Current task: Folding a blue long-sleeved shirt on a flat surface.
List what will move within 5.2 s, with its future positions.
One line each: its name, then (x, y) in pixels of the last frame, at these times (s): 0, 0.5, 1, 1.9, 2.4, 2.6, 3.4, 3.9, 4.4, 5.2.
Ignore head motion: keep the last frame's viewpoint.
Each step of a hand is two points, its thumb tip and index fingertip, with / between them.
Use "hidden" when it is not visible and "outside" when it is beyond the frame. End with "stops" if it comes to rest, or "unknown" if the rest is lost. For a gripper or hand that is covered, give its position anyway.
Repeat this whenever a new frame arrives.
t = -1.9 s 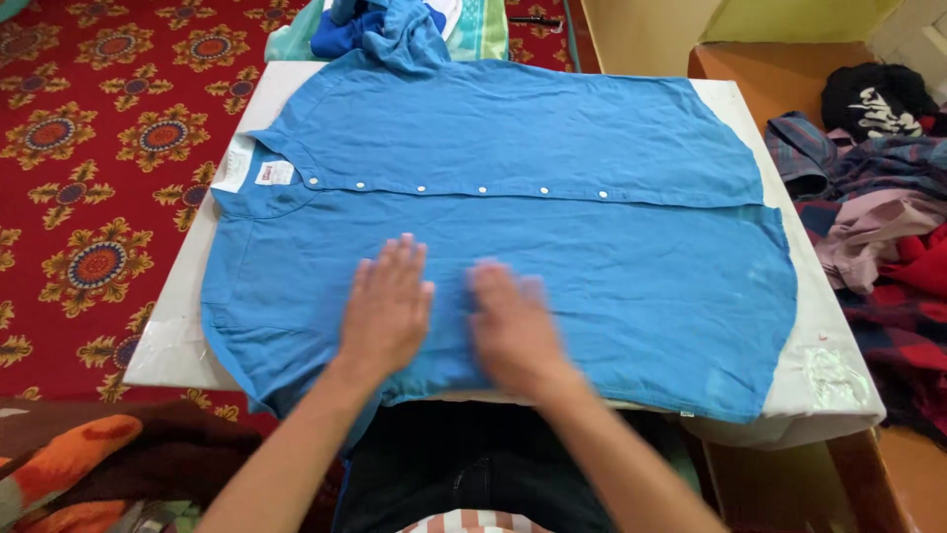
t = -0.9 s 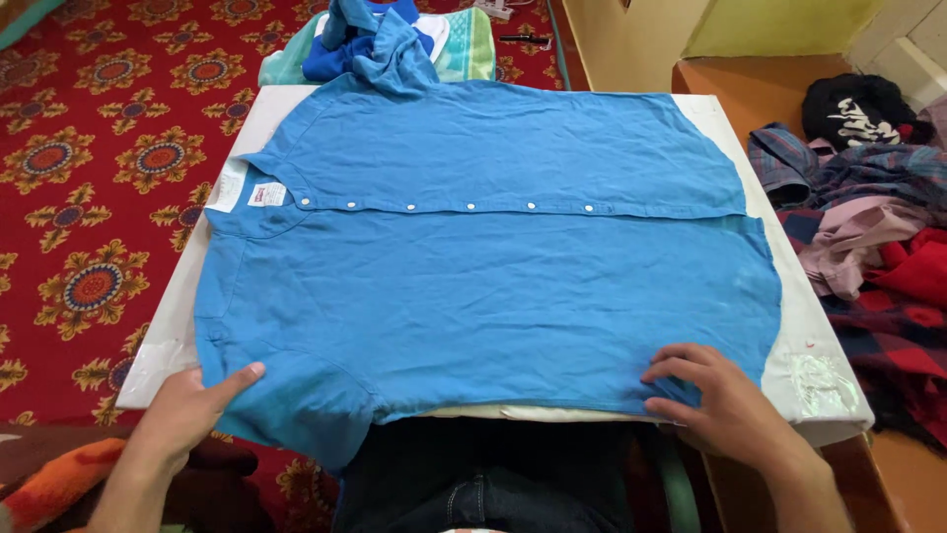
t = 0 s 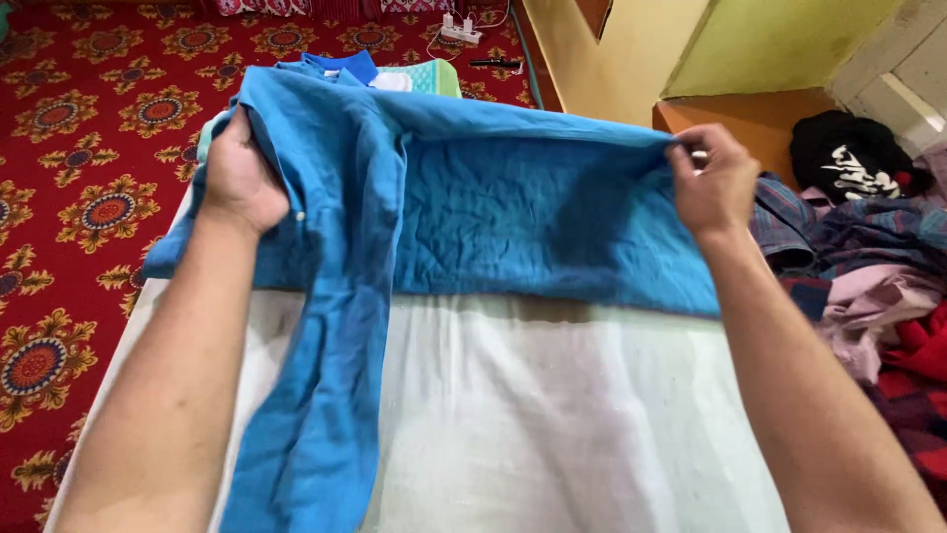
blue long-sleeved button shirt: (451, 200) (442, 224) (449, 233) (431, 254) (443, 269) (445, 260) (447, 271) (456, 282) stops
left hand: (238, 94)/(301, 85) (362, 242)/(340, 235) (345, 154)/(400, 152) (359, 400)/(371, 426) (467, 437)/(438, 440) (465, 385)/(470, 328) (292, 385)/(293, 344) (275, 409)/(280, 398) (467, 400)/(474, 331) (465, 468)/(456, 340)
right hand: (665, 155)/(673, 145) (511, 285)/(514, 278) (393, 423)/(406, 393) (757, 402)/(757, 391) (776, 438)/(805, 399) (577, 429)/(596, 369) (827, 396)/(839, 383) (819, 517)/(819, 500) (633, 404)/(654, 349) (682, 402)/(708, 356)

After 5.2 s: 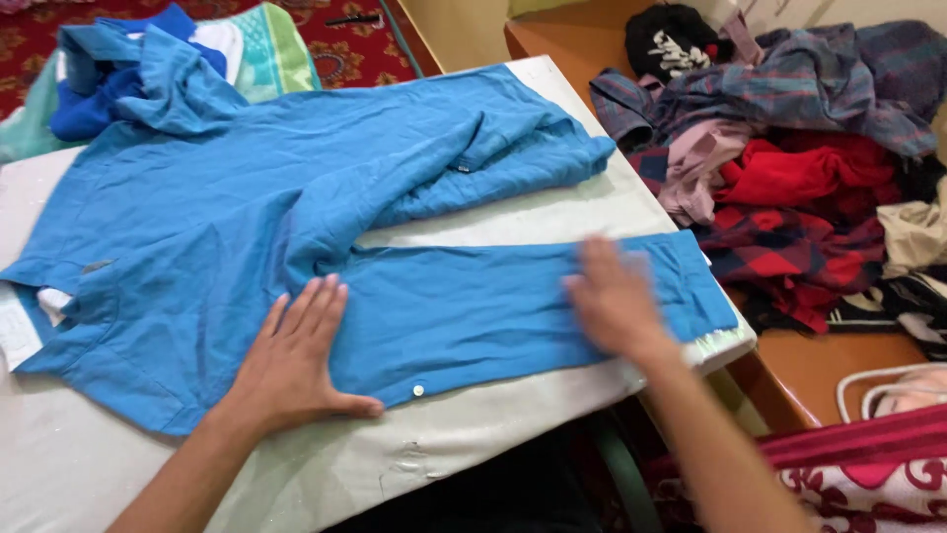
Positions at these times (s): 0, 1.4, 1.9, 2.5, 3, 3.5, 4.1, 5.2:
blue long-sleeved button shirt: (318, 222) (318, 222) (318, 222) (319, 203) (317, 182) (332, 187) (362, 232) (322, 232)
left hand: (383, 394)/(347, 283) (393, 332)/(375, 280) (268, 452)/(257, 376) (120, 312)/(88, 275) (101, 264)/(94, 235) (141, 310)/(153, 290) (106, 147)/(105, 152) (138, 254)/(157, 242)
right hand: (562, 288)/(576, 244) (432, 330)/(424, 283) (644, 289)/(623, 245) (513, 173)/(488, 166) (514, 131)/(504, 120) (571, 205)/(542, 174) (517, 80)/(519, 82) (316, 121)/(297, 99)

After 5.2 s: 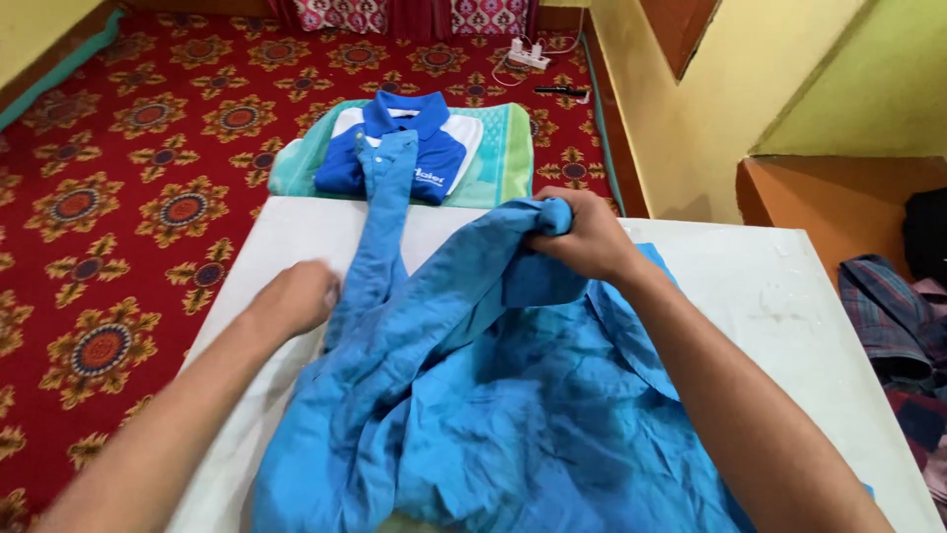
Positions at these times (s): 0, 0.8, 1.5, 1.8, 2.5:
blue long-sleeved button shirt: (511, 385) (519, 395) (565, 396) (557, 389) (539, 374)
left hand: (323, 295)/(340, 285) (163, 463)/(134, 462) (421, 150)/(420, 150) (431, 254)/(395, 273) (402, 356)/(330, 378)
right hand: (535, 245)/(525, 218) (551, 216)/(554, 187) (588, 193)/(577, 187) (627, 322)/(641, 286) (653, 269)/(659, 268)

